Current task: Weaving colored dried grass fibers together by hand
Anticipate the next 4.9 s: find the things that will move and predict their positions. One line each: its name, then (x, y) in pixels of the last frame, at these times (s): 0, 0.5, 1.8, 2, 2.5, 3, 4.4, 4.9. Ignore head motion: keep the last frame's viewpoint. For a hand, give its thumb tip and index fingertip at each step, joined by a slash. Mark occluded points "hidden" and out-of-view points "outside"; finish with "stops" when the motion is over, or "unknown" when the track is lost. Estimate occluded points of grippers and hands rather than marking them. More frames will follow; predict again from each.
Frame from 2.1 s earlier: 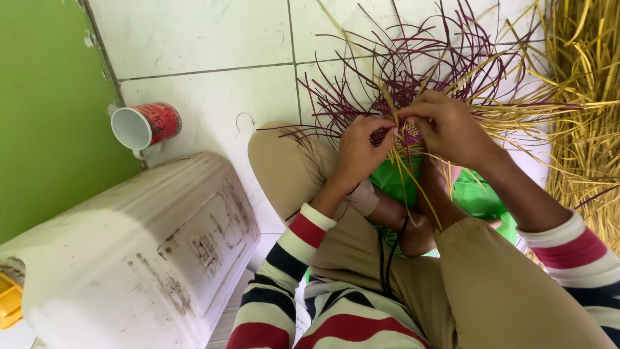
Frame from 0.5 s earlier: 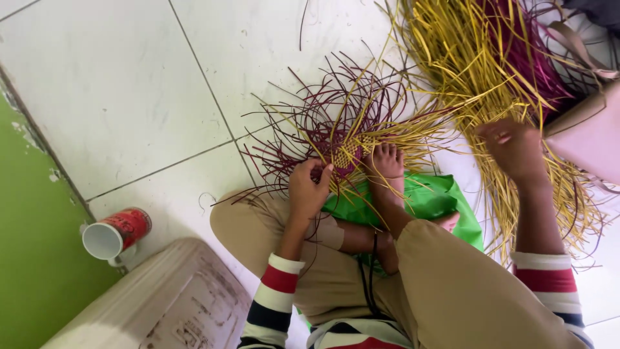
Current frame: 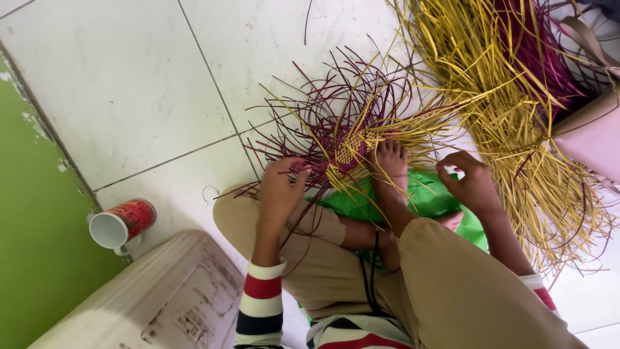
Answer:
left hand: (310, 168)/(304, 164) (253, 190)/(247, 183) (297, 206)/(305, 203) (254, 200)/(248, 188) (339, 160)/(340, 153) (319, 157)/(317, 157) (327, 159)/(326, 156) (330, 159)/(328, 156)
right hand: (437, 170)/(437, 166) (456, 159)/(462, 151) (414, 111)/(408, 111) (400, 118)/(393, 115) (351, 161)/(341, 150) (340, 158)/(343, 154) (341, 164)/(334, 163) (331, 152)/(332, 150)

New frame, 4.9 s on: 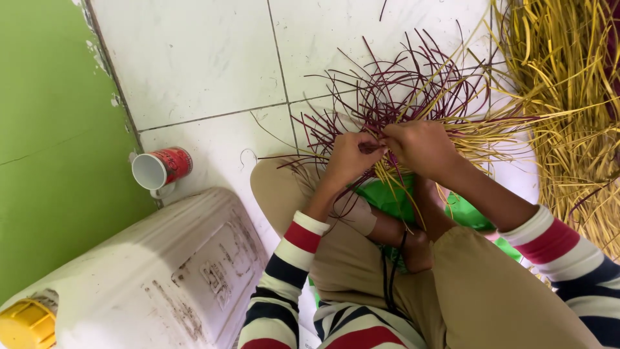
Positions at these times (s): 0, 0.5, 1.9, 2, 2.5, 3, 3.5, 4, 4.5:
left hand: (385, 148)/(382, 144) (384, 148)/(380, 149) (381, 149)/(375, 154) stops
right hand: (388, 141)/(389, 139) (403, 153)/(406, 156) (399, 168)/(401, 164) (398, 170)/(399, 165) (388, 165)/(398, 158) (383, 176)/(390, 170) (388, 164)/(391, 166) stops

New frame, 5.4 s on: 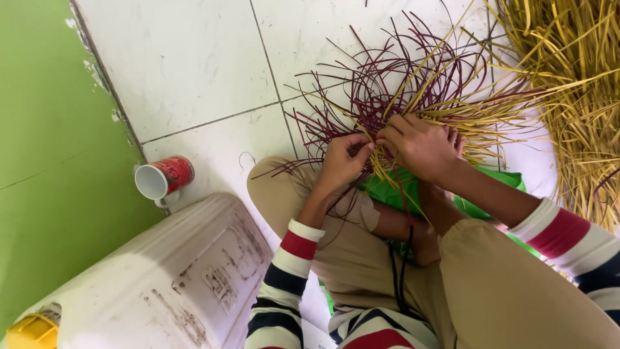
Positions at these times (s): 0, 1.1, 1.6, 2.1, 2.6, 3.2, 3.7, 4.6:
purple and yellow woven grass piece: (392, 122) (389, 138) (388, 136) (389, 133) (388, 134) (388, 136) (392, 130) (393, 127)
left hand: (371, 142)/(375, 144) (378, 147)/(375, 147) (377, 149)/(374, 146) (373, 143)/(371, 145) (362, 151)/(365, 149) (372, 150)/(372, 149) (370, 147)/(372, 145) (376, 143)/(377, 141)
right hand: (380, 136)/(389, 137) (383, 131)/(377, 109) (382, 147)/(376, 149) (380, 146)/(382, 147) (379, 149)/(381, 148) (376, 139)/(371, 140) (382, 159)/(380, 151) (384, 162)/(381, 156)

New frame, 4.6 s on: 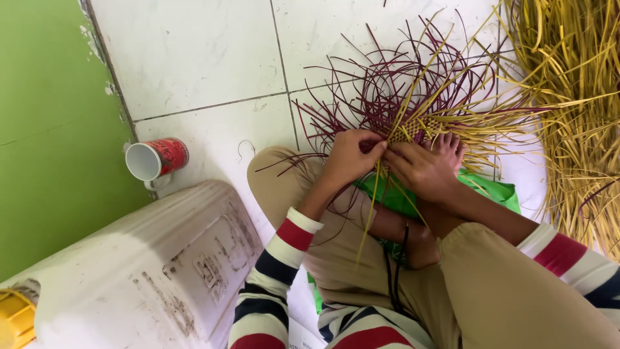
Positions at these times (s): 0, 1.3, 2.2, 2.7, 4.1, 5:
left hand: (385, 141)/(385, 139) (400, 149)/(393, 151) (382, 143)/(383, 142) (389, 151)/(391, 147) (390, 147)/(394, 145) (396, 147)/(395, 143)
right hand: (390, 160)/(388, 155) (370, 182)/(364, 181) (389, 168)/(392, 158) (404, 146)/(400, 141) (401, 157)/(406, 156) (400, 142)/(401, 141)

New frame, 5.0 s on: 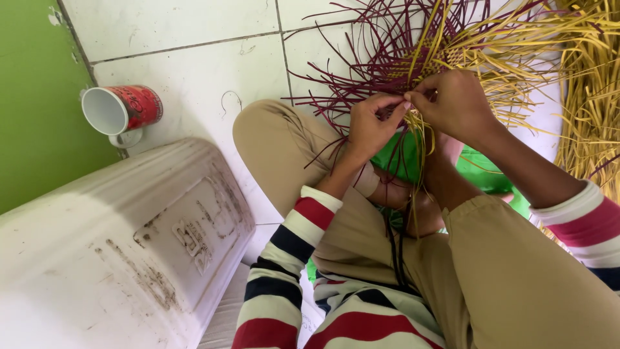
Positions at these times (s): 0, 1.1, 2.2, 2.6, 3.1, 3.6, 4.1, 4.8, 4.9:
purple and yellow woven grass piece: (418, 72) (421, 70) (424, 72) (427, 69) (417, 74) (425, 69) (429, 67) stops
right hand: (413, 98)/(413, 97) (413, 110)/(417, 104) (417, 92)/(420, 94) (405, 120)/(417, 117) (484, 53)/(430, 61) (414, 97)/(410, 90) (418, 100)/(418, 97) (415, 139)/(401, 134) (390, 170)/(369, 167)

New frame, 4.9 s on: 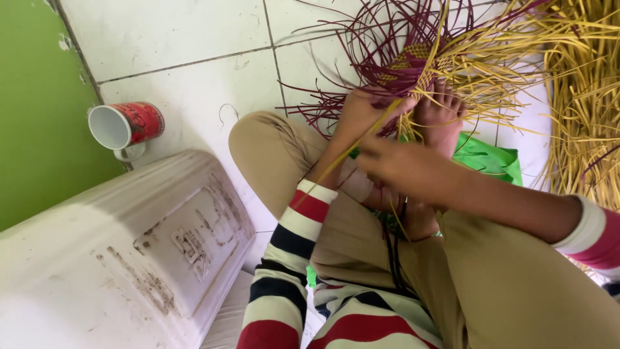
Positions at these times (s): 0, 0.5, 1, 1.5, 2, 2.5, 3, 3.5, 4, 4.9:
left hand: (408, 109)/(403, 101) (393, 105)/(389, 102) (393, 104)/(393, 100) (392, 101)/(393, 99) (397, 100)/(397, 92) (393, 94)/(398, 91) (400, 97)/(398, 97) (391, 101)/(393, 100) (393, 97)/(397, 95) (390, 100)/(392, 97)
right hand: (381, 171)/(360, 169) (414, 106)/(409, 103) (401, 100)/(398, 99) (407, 112)/(400, 110) (395, 82)/(391, 79) (408, 109)/(408, 109) (435, 109)/(415, 101) (399, 123)/(398, 113) (397, 91)/(399, 90) (397, 118)/(400, 121)

